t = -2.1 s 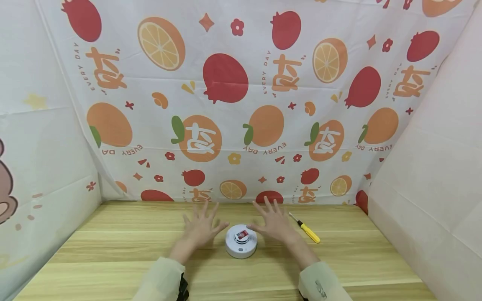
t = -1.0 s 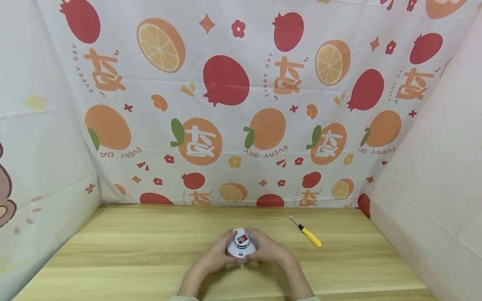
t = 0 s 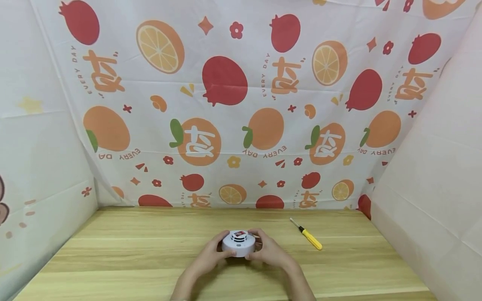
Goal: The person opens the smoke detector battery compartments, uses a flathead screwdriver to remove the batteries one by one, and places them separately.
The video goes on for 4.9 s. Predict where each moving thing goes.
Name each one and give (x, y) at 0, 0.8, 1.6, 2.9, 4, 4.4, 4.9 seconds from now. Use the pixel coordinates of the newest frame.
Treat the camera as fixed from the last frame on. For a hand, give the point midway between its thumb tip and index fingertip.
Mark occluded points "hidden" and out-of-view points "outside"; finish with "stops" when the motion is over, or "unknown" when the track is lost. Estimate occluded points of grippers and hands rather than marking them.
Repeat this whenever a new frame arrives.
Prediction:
white round smoke detector: (239, 244) (236, 232) (241, 238) (238, 247) stops
left hand: (220, 242) (214, 230) (215, 242) (221, 252) stops
right hand: (233, 244) (234, 232) (238, 231) (235, 243) (229, 236) (222, 247) (223, 248)

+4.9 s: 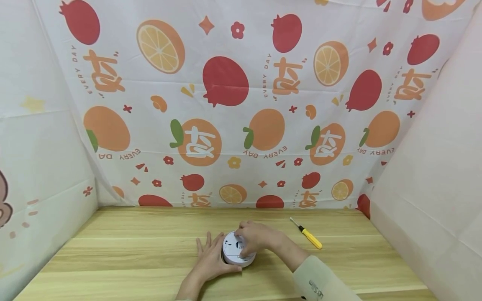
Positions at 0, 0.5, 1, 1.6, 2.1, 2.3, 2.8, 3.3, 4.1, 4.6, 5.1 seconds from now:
white oblong cover plate: (236, 245) (237, 245) (238, 244) (238, 244) (239, 242) (241, 239) (250, 229) (268, 224) (274, 230) stops
right hand: (224, 249) (226, 250) (226, 250) (225, 248) (226, 247) (228, 244) (239, 233) (257, 228) (263, 236) (243, 237) (235, 237)

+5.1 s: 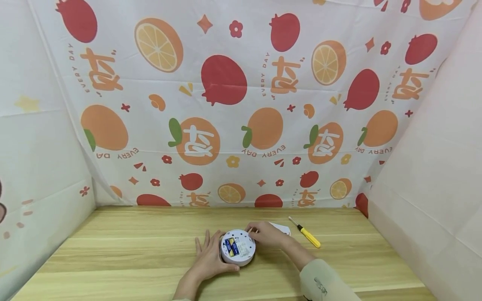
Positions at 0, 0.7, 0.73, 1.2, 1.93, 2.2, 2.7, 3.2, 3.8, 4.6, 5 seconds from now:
yellow-handled screwdriver: (306, 233) (303, 231) (302, 231) (300, 229) (296, 226) (289, 224) (272, 228) (266, 236) (259, 238) (258, 237) (267, 238)
blue and yellow battery: (229, 248) (234, 253) stops
right hand: (234, 236) (273, 216) (275, 218) (294, 237) (285, 232) (278, 231) (263, 231) (256, 239) (247, 237) (249, 237) (255, 242)

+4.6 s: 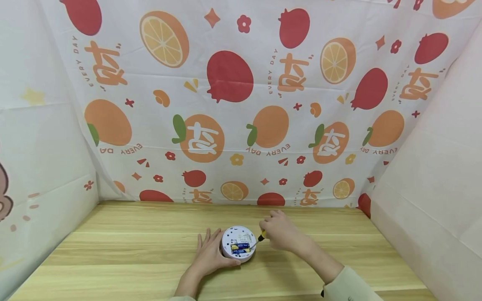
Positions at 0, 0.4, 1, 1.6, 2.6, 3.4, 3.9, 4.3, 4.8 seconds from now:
yellow-handled screwdriver: (263, 236) (272, 237) (273, 242) (274, 240) (275, 234) (271, 239) (266, 236) (261, 234) (260, 234)
blue and yellow battery: (240, 250) (240, 250) (241, 250) (242, 250) (246, 242) (245, 239) stops
right hand: (253, 236) (259, 240) (261, 245) (262, 244) (263, 237) (258, 241) (255, 238) (252, 234) (252, 233)

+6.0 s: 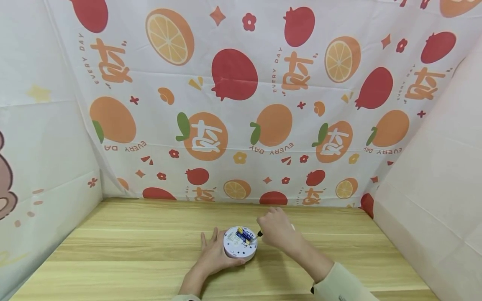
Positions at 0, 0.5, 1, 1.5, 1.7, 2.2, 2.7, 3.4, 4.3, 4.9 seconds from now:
white round smoke detector: (240, 244) (240, 243) (240, 243) (240, 242) (240, 243) (240, 244) (240, 245) (236, 236) stops
yellow-handled screwdriver: (261, 233) (268, 239) (259, 232) (262, 232) (268, 238) (272, 246) (273, 252) (266, 243) (273, 239) (307, 220)
left hand: (223, 247) (223, 247) (224, 247) (223, 246) (223, 247) (223, 248) (223, 249) (220, 239) stops
right hand: (253, 233) (258, 241) (253, 230) (258, 235) (258, 241) (259, 248) (261, 253) (256, 244) (263, 242) (298, 223)

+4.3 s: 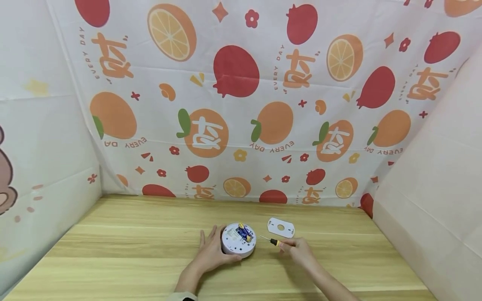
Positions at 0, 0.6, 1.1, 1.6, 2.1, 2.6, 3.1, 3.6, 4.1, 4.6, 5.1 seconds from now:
yellow-handled screwdriver: (279, 243) (311, 222) (313, 229) (314, 231) (316, 234) (316, 234) (316, 234) (316, 234) (316, 234) (316, 234) hidden
blue and yellow battery: (246, 230) (245, 242) (245, 242) (244, 242) (244, 242) (244, 245) (244, 246) (242, 239) (247, 235) (265, 223) (286, 222)
right hand: (267, 246) (301, 225) (307, 233) (291, 216) (245, 228) (234, 248) (237, 250) (234, 243) (238, 238) (254, 227) (275, 226)

